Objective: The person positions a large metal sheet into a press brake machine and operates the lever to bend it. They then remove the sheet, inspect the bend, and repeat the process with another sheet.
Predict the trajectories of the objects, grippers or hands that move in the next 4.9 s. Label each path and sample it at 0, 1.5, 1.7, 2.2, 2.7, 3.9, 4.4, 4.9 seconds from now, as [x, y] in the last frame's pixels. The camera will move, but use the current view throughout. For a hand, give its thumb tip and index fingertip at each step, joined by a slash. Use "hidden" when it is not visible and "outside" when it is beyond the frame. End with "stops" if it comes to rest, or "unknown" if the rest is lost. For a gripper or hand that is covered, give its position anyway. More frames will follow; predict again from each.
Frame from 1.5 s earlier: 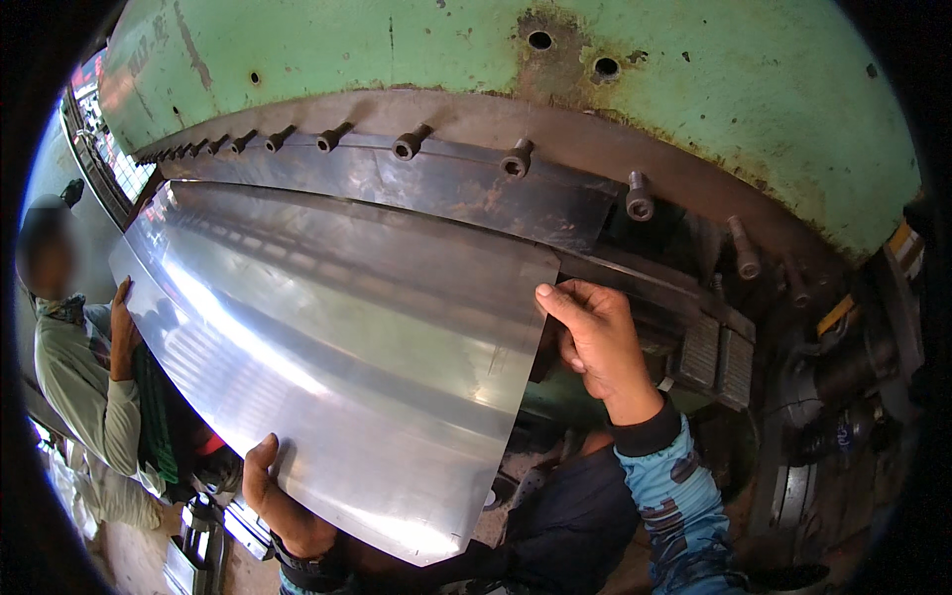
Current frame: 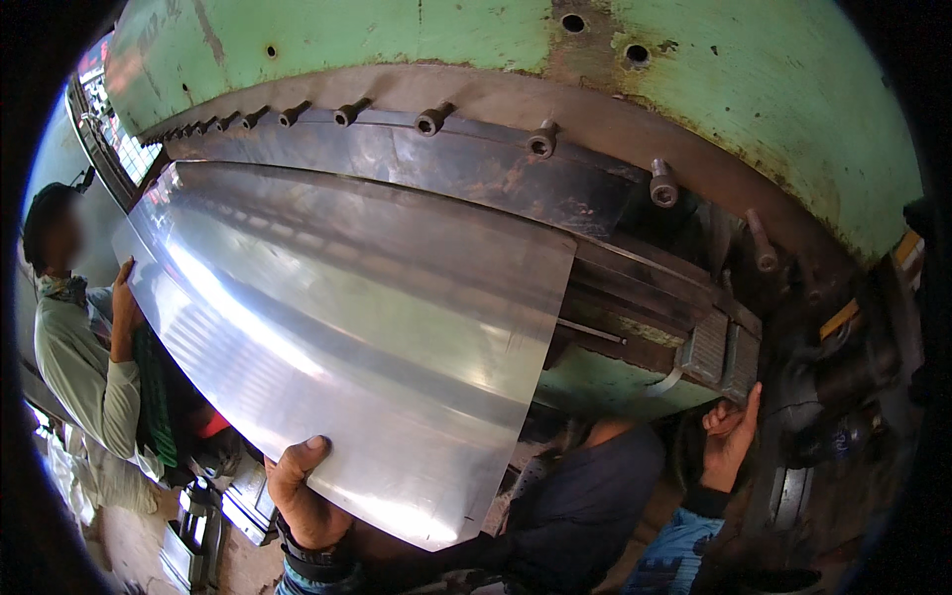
large shiny metal sheet: [350, 324] [347, 326] [349, 327] [347, 325] [347, 328] [321, 325] [351, 324] [340, 323]
left hand: [307, 444]/[314, 410] [306, 444]/[316, 413] [306, 446]/[314, 409] [303, 444]/[313, 408] [293, 434]/[319, 405] [418, 522]/[438, 459] [425, 535]/[435, 462] [427, 533]/[433, 461]
right hand: [763, 391]/[740, 398] [756, 385]/[732, 417] [757, 385]/[732, 417] [760, 388]/[738, 393] [614, 291]/[588, 306] [567, 257]/[562, 273] [802, 392]/[797, 385] [758, 383]/[739, 406]

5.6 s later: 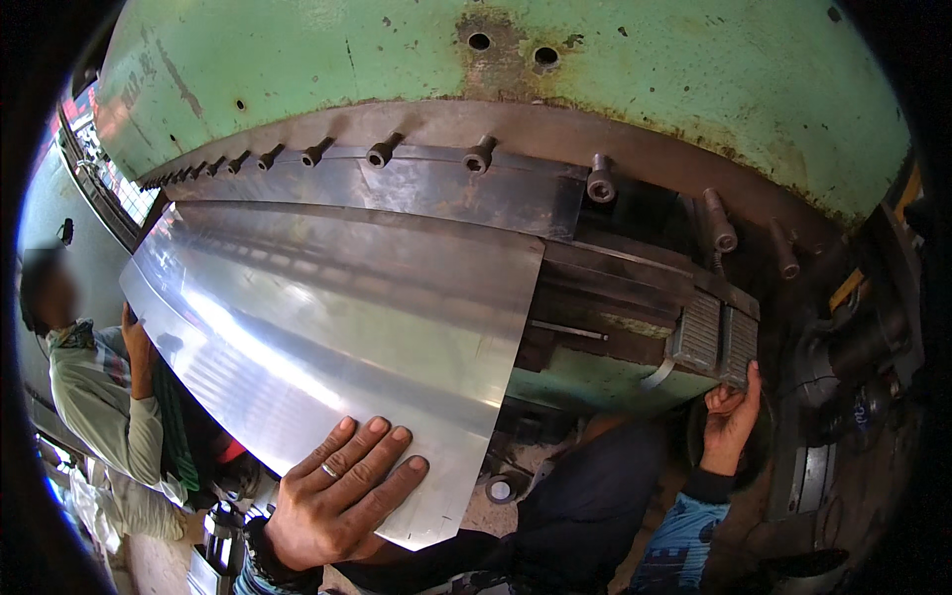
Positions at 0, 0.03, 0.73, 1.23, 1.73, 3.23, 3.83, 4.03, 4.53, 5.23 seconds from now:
large shiny metal sheet: [324, 342] [324, 342] [328, 335] [307, 331] [277, 335] [227, 318] [215, 319] stops
right hand: [756, 365]/[741, 382] [757, 365]/[741, 382] [755, 363]/[744, 369] [758, 363]/[747, 353] [756, 367]/[756, 352] [763, 365]/[754, 345] stops

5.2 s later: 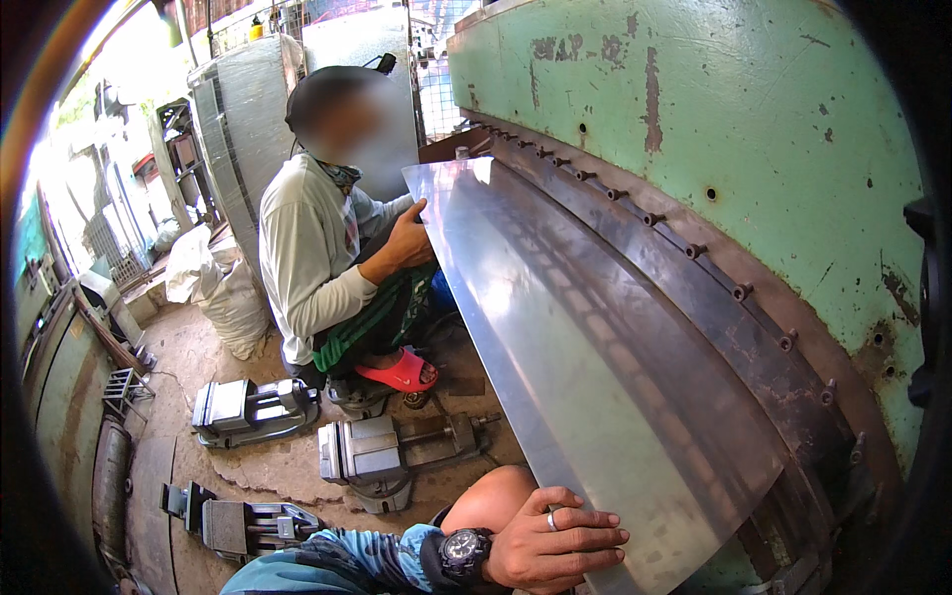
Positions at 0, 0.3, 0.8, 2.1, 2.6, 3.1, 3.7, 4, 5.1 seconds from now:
large shiny metal sheet: [579, 332] [578, 332] [631, 395] [651, 424] [651, 422] [647, 419] [647, 418] [650, 419] [641, 423]
left hand: [590, 573]/[615, 554] [590, 574]/[614, 554] [559, 548]/[618, 540] [590, 551]/[631, 536] [592, 563]/[630, 530] [588, 544]/[621, 533] [581, 573]/[615, 536] [579, 585]/[616, 539] [580, 548]/[617, 538]

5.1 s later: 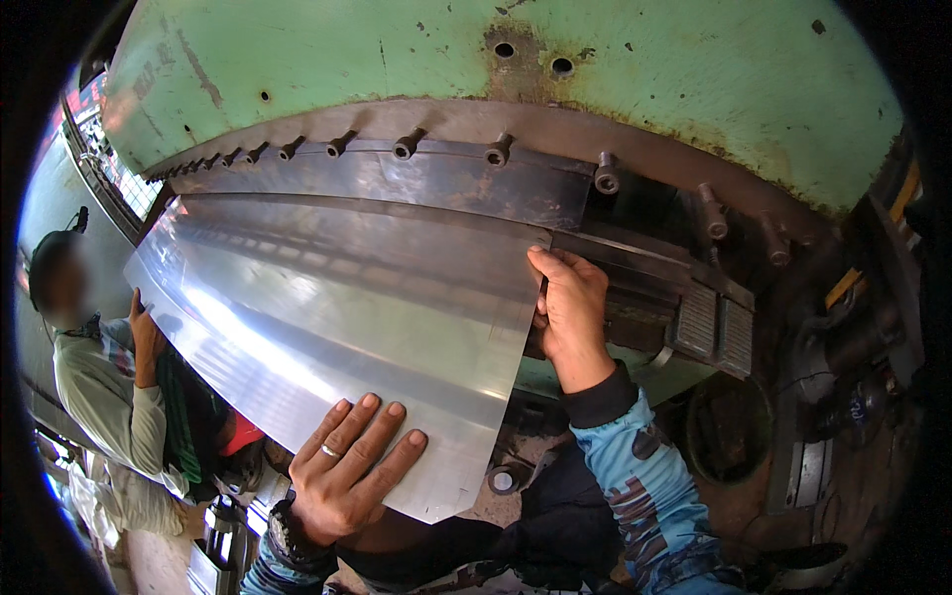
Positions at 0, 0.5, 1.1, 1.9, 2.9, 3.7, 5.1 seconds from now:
large shiny metal sheet: [338, 327] [335, 331] [340, 327] [343, 330] [338, 328] [362, 301] [341, 312]
left hand: [394, 465]/[411, 436] [400, 480]/[413, 435] [404, 496]/[412, 437] [412, 501]/[419, 443] [386, 481]/[423, 444] [396, 465]/[406, 418] [433, 487]/[436, 423]
right hand: [535, 247]/[533, 259] [701, 319]/[695, 305] [750, 347]/[735, 360] [764, 354]/[745, 353] [546, 251]/[550, 269] [683, 334]/[700, 315] [528, 231]/[528, 247]

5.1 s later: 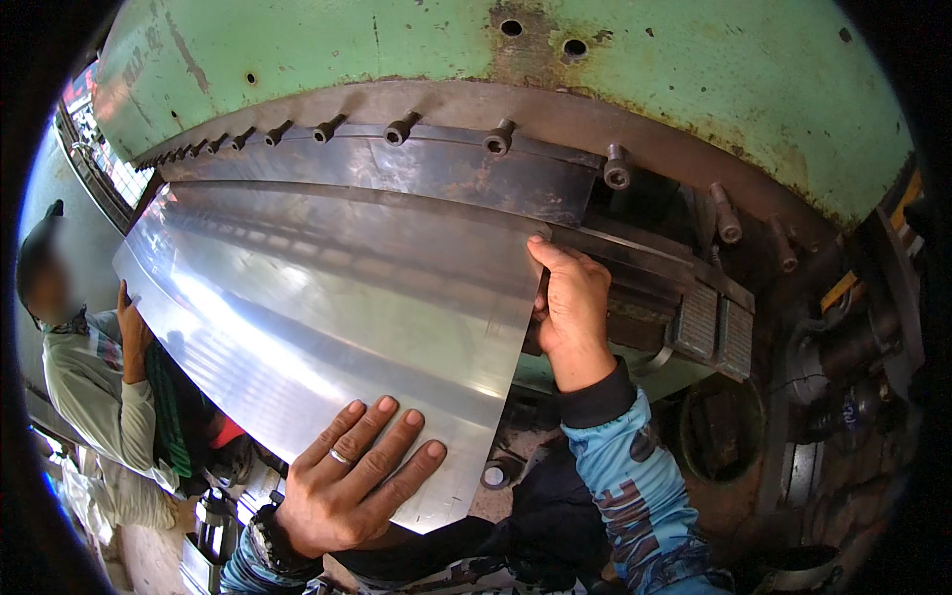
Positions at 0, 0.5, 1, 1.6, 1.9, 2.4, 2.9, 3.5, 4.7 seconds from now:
large shiny metal sheet: [330, 324] [337, 325] [328, 328] [325, 328] [327, 328] [328, 331] [273, 339] [225, 327] [302, 342]
left hand: [431, 508]/[435, 445] [438, 516]/[439, 449] [432, 511]/[435, 448] [398, 495]/[433, 454] [393, 488]/[437, 454] [403, 488]/[438, 458] [408, 514]/[420, 468] [429, 507]/[429, 463] [394, 504]/[406, 475]
right hand: [534, 235]/[534, 251] [539, 239]/[536, 248] [542, 242]/[532, 252] [760, 362]/[741, 375] [748, 363]/[739, 360] [754, 361]/[737, 373] [752, 362]/[747, 350] [753, 350]/[739, 346] [752, 355]/[732, 401]

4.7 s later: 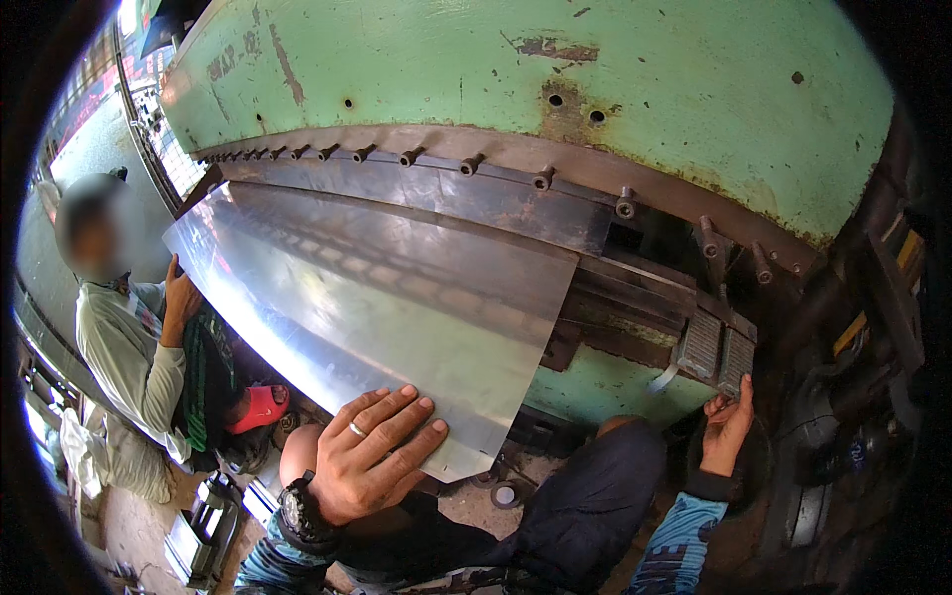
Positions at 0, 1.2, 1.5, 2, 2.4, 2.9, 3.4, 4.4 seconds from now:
large shiny metal sheet: [372, 305] [311, 292] [308, 287] [304, 284] [299, 274] [291, 272] [346, 242] [358, 271]
left hand: [419, 459]/[439, 423] [429, 446]/[437, 420] [429, 440]/[434, 412] [437, 440]/[431, 406] [439, 423]/[427, 377] [424, 396]/[416, 358] [276, 260]/[306, 252] [230, 239]/[267, 221]
right hand: [751, 377]/[732, 420] [753, 376]/[735, 401] [753, 377]/[735, 389] [752, 377]/[734, 388] [751, 377]/[742, 374] [753, 375]/[738, 377] [754, 368]/[735, 384] [744, 371]/[730, 372]

